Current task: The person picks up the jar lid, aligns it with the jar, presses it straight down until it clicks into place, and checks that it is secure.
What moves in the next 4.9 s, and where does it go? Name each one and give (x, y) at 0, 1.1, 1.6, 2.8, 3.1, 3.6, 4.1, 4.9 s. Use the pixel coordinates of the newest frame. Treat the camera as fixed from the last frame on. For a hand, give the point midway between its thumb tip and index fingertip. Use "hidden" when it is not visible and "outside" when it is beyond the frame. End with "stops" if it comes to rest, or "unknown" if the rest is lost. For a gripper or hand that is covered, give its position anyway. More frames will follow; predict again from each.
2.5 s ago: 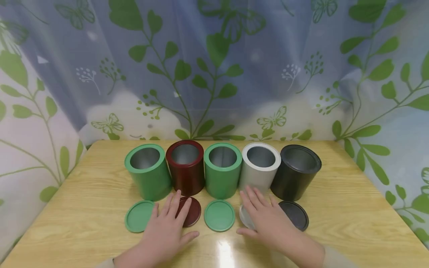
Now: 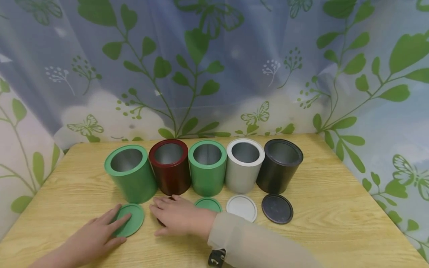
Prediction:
green round lid: (128, 220) (134, 222) (132, 220) (131, 203) (128, 196) (131, 183) (132, 174) (129, 164)
left hand: (135, 222) (140, 225) (141, 222) (137, 210) (135, 204) (137, 191) (139, 182) (136, 169)
right hand: (155, 216) (144, 221) (144, 217) (145, 203) (143, 197) (144, 185) (145, 177) (141, 167)

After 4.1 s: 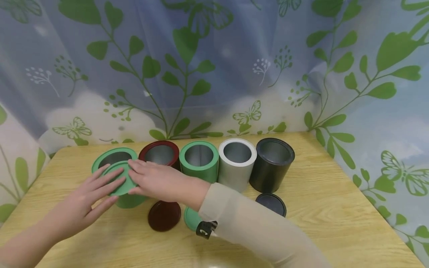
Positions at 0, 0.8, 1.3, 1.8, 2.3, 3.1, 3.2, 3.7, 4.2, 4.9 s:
green round lid: (119, 178) (117, 168) (114, 163) stops
left hand: (128, 186) (125, 173) unknown
right hand: (134, 181) (130, 170) (126, 164) stops

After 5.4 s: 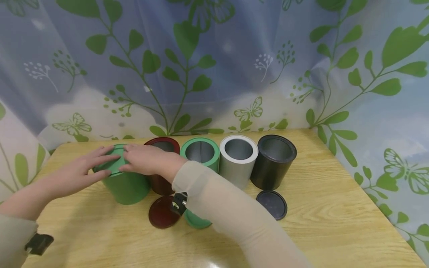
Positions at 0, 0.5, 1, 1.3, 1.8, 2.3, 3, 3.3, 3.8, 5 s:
left hand: (122, 163) (122, 162) (121, 160) (119, 162) (120, 161) (130, 159) (130, 163) (131, 163) (124, 166) (122, 169)

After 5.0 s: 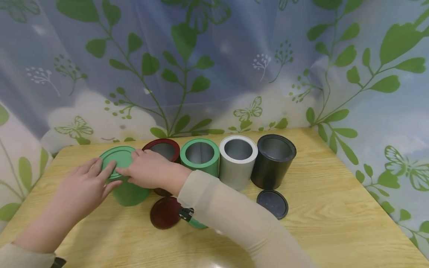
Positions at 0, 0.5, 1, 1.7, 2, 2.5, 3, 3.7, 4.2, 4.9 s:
left hand: (123, 170) (116, 173) (123, 164) (129, 162) (127, 161) (126, 160) (125, 160) (117, 162) (112, 162) (110, 163)
right hand: (126, 176) (128, 176) (132, 172) (129, 168) (125, 165) (124, 168) stops

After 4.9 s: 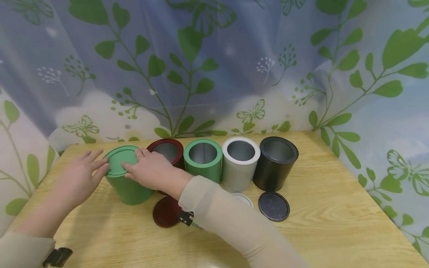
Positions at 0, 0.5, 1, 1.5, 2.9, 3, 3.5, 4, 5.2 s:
dark red round lid: (169, 211) (169, 211) (169, 211) (169, 211) (169, 211) (169, 211) (168, 210) (167, 204) (164, 185)
left hand: (115, 162) (118, 171) (119, 173) (136, 186) (170, 215) (170, 215) (172, 212) (173, 207) (169, 190)
right hand: (128, 169) (128, 170) (132, 169) (149, 185) (176, 211) (177, 211) (177, 208) (177, 204) (176, 187)

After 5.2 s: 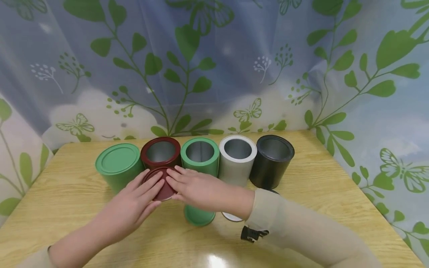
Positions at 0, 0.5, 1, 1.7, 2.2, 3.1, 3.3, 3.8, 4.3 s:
dark red round lid: (161, 184) (161, 176) (161, 168) (160, 157) (161, 152) stops
left hand: (166, 188) (167, 181) (166, 174) (164, 163) (163, 158) stops
right hand: (173, 185) (172, 178) (172, 171) (169, 160) unknown

